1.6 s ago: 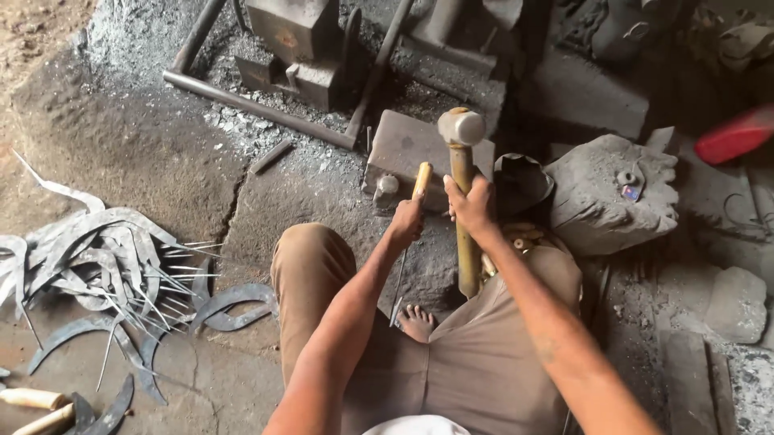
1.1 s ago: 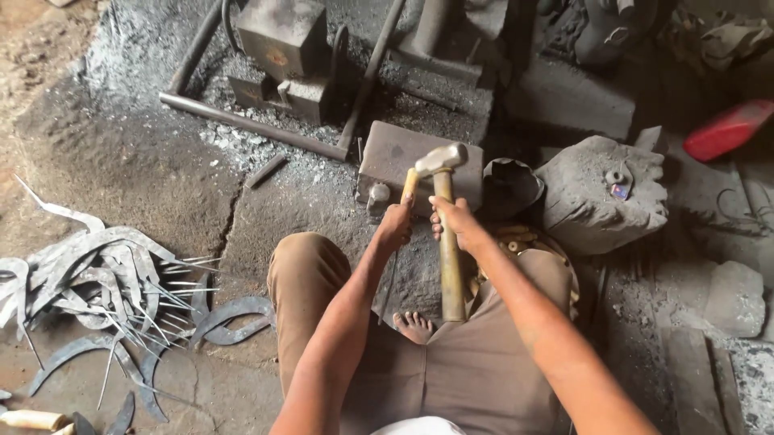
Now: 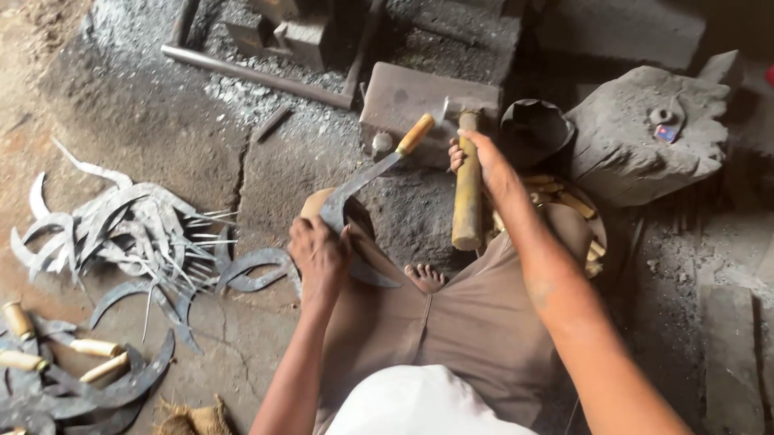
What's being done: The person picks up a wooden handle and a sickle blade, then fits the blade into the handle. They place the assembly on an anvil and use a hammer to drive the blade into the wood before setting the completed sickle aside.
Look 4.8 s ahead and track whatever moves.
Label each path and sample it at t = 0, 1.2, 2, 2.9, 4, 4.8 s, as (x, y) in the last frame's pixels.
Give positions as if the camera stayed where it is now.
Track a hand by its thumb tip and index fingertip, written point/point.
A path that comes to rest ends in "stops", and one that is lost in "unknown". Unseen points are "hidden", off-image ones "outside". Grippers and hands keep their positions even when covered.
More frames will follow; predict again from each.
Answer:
hammer with wooden handle: (468, 163) (479, 138) (464, 174) (462, 174) (507, 96) (436, 143)
sickle with wooden handle: (347, 193) (382, 153) (354, 125) (406, 138) (438, 151) (420, 220)
left hand: (349, 229)/(319, 222) (375, 161)/(379, 164) (321, 113)/(314, 113) (397, 175)/(411, 191) (414, 191)/(414, 217) (429, 202)/(420, 231)
right hand: (459, 133)/(452, 143) (465, 135)/(479, 128) (404, 195)/(407, 169) (464, 168)/(455, 175) (427, 143)/(441, 148) (424, 153)/(435, 146)

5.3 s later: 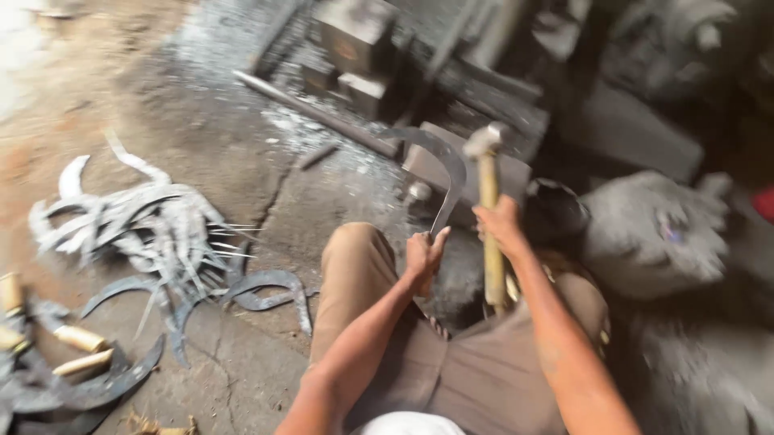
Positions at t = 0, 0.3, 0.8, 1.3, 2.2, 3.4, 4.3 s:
hammer with wooden handle: (490, 203) (495, 222) (498, 208) (496, 206) (502, 194) (609, 167) (573, 184)
sickle with wooden handle: (456, 184) (385, 139) (170, 294) (7, 413) (7, 413) hidden hidden
curved sickle blade with bare tang: (278, 278) (278, 278) (278, 278) (278, 278) (290, 292) (431, 197) (471, 217)
left hand: (448, 228)/(441, 255) (392, 202)/(392, 225) (205, 352)/(213, 361) (125, 349)/(129, 355) (274, 289)/(268, 287) (431, 218)/(433, 222) (451, 243)/(469, 219)
right hand: (475, 209)/(482, 210) (475, 224)/(482, 225) (475, 189)/(482, 190) (473, 195)/(486, 188) (478, 205)/(495, 205) (565, 194)/(575, 191) (542, 199)/(553, 204)

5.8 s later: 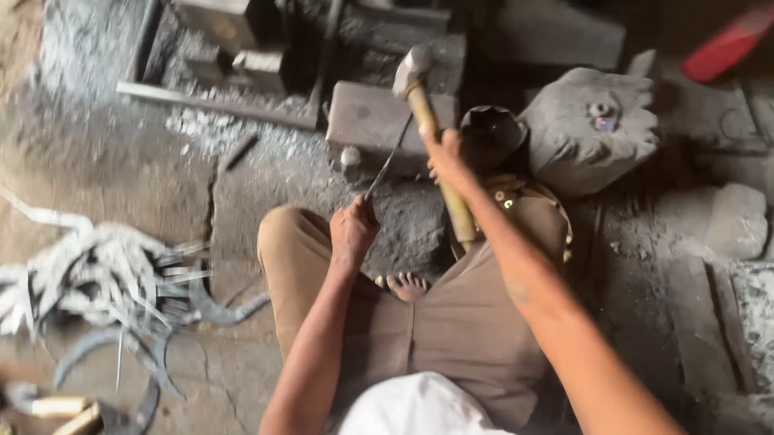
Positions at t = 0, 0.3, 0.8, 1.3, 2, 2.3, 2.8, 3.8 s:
hammer with wooden handle: (432, 135) (430, 126) (415, 149) (432, 139) stops
curved sickle blade with bare tang: (373, 188) (370, 182) (318, 180) (295, 173) (280, 188) (280, 190) (314, 167) (453, 256)
short wooden handle: hidden hidden hidden hidden hidden (550, 209) (594, 177) (625, 150)
left hand: (367, 191)/(359, 201) (369, 190)/(364, 204) (326, 181)/(338, 189) (285, 187)/(306, 194) (260, 192)/(288, 189) (260, 188)/(283, 187) (293, 187)/(320, 198) (424, 270)/(425, 285)
right hand: (419, 124)/(433, 140) (419, 116)/(435, 131) (406, 141)/(426, 148) (556, 180)/(558, 181) (545, 210)/(550, 198) (550, 219)/(560, 210) (601, 163)/(595, 157) (670, 109)/(656, 123)

